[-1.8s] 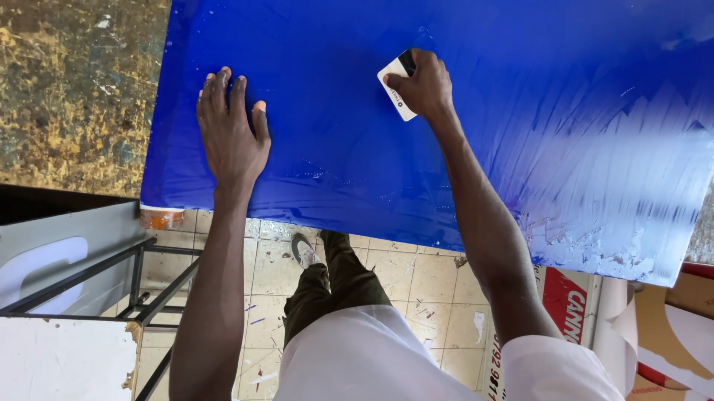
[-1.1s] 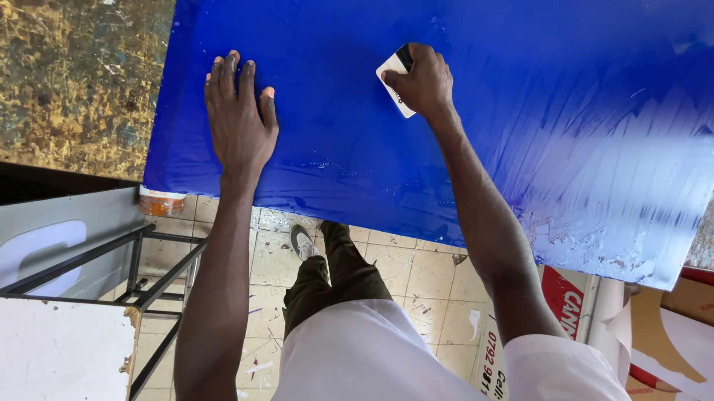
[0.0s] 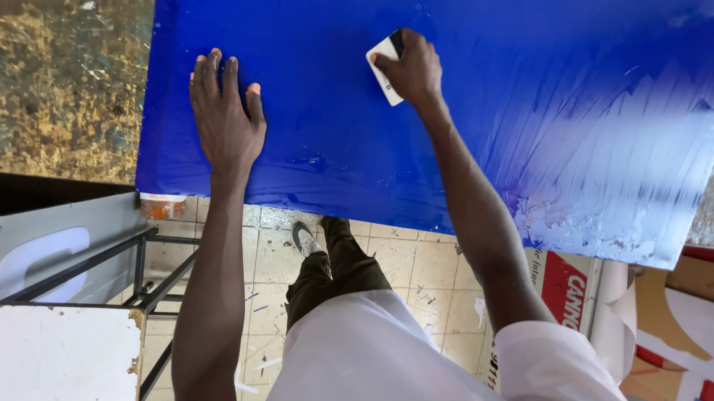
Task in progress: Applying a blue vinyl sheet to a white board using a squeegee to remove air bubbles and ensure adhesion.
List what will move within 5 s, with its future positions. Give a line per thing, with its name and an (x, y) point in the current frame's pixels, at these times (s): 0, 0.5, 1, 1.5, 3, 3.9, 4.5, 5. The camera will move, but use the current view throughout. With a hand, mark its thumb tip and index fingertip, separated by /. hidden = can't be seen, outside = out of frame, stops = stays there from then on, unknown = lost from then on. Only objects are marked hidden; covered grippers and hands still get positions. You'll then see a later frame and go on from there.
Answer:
white squeegee with black felt edge: (390, 67) (370, 86) (374, 102) (370, 89) outside (256, 141) (243, 81) outside
left hand: (255, 85)/(235, 60) (254, 82)/(234, 58) (255, 86)/(235, 63) (255, 85)/(235, 61) (233, 94)/(217, 68) (202, 106)/(193, 71) (166, 110)/(142, 73) (149, 120)/(134, 82)
right hand: (374, 58)/(395, 58) (341, 89)/(371, 44) (399, 88)/(414, 50) (386, 94)/(376, 77) (424, 15)/(422, 2) (286, 120)/(277, 105) (274, 72)/(264, 60) outside

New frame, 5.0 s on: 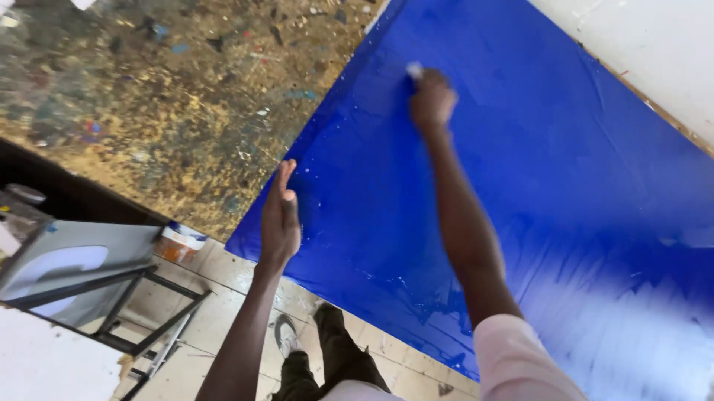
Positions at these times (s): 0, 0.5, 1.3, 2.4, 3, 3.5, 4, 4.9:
white squeegee with black felt edge: (417, 74) (422, 78) (364, 90) (274, 201) (304, 227) (351, 149) (243, 294) (314, 369)
left hand: (294, 193)/(291, 162) (292, 196)/(287, 160) (226, 253)/(224, 221) (228, 249)/(255, 238) (247, 254)/(272, 242) (253, 269)/(270, 262) (249, 312)/(266, 319) (243, 309)/(234, 291)
right hand: (425, 90)/(426, 86) (416, 98)/(421, 88) (379, 101)/(376, 93) (312, 197)/(307, 192) (323, 232)/(315, 226) (370, 162)/(369, 146) (225, 295)/(247, 253) (304, 366)/(306, 349)

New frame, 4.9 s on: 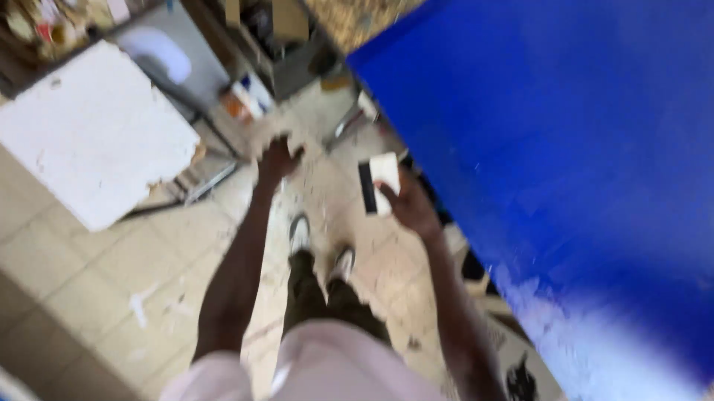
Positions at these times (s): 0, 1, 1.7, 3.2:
white squeegee with black felt edge: (379, 183) (433, 75) (395, 163) (430, 197)
left hand: (299, 150)/(295, 132) (347, 125)/(380, 124) (366, 148)/(385, 148) (392, 222)/(404, 212)
right hand: (374, 172)/(375, 167) (450, 94)/(454, 79) (418, 168)/(418, 159) (435, 210)/(430, 198)

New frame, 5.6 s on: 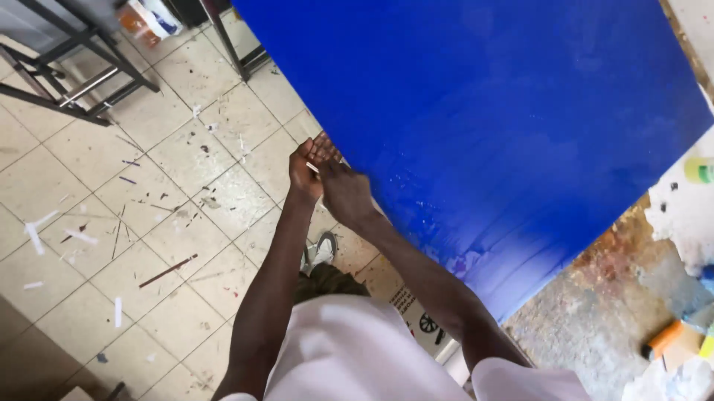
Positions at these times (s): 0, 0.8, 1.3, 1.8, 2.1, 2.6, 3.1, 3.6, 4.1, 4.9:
white squeegee with black felt edge: (316, 169) (459, 102) (367, 183) (355, 203) (513, 137) (477, 179) (412, 268) (561, 262) (547, 183) (415, 304)
left hand: (310, 142)/(320, 138) (325, 166)/(341, 166) (321, 161)/(351, 161) (357, 151)/(364, 167) (357, 192)/(387, 200) (367, 235)/(400, 228) (384, 262)/(414, 245) (456, 267)/(452, 283) (413, 259)/(443, 263) (408, 277)/(425, 268)
right hand: (333, 169)/(334, 162) (460, 125)/(464, 121) (381, 185)/(379, 179) (375, 210)/(372, 207) (509, 142)/(516, 140) (479, 194)/(481, 186) (426, 269)/(424, 264) (562, 260)/(558, 257) (537, 197)/(545, 196) (459, 282)/(449, 269)

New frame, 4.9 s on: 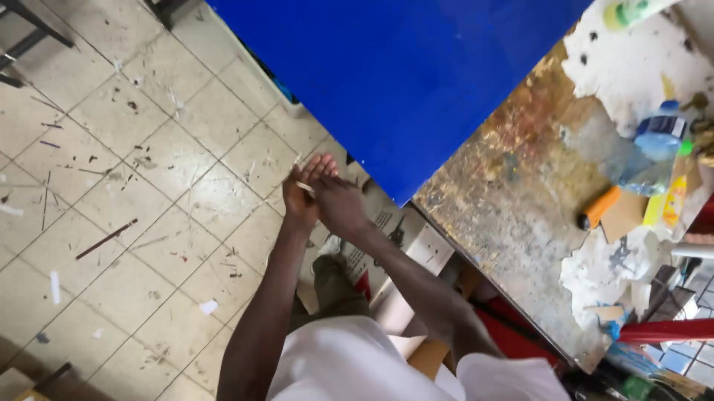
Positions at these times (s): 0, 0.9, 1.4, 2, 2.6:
white squeegee with black felt edge: (307, 187) (482, 67) (464, 81) (406, 190) (355, 168)
left hand: (295, 157)/(318, 151) (363, 180)/(373, 188) (347, 171)/(365, 168) (331, 174)/(349, 172) (297, 169)/(312, 163)
right hand: (352, 157)/(340, 145) (475, 90)/(478, 80) (463, 101)/(472, 85) (403, 200)/(403, 188) (366, 166)/(361, 162)

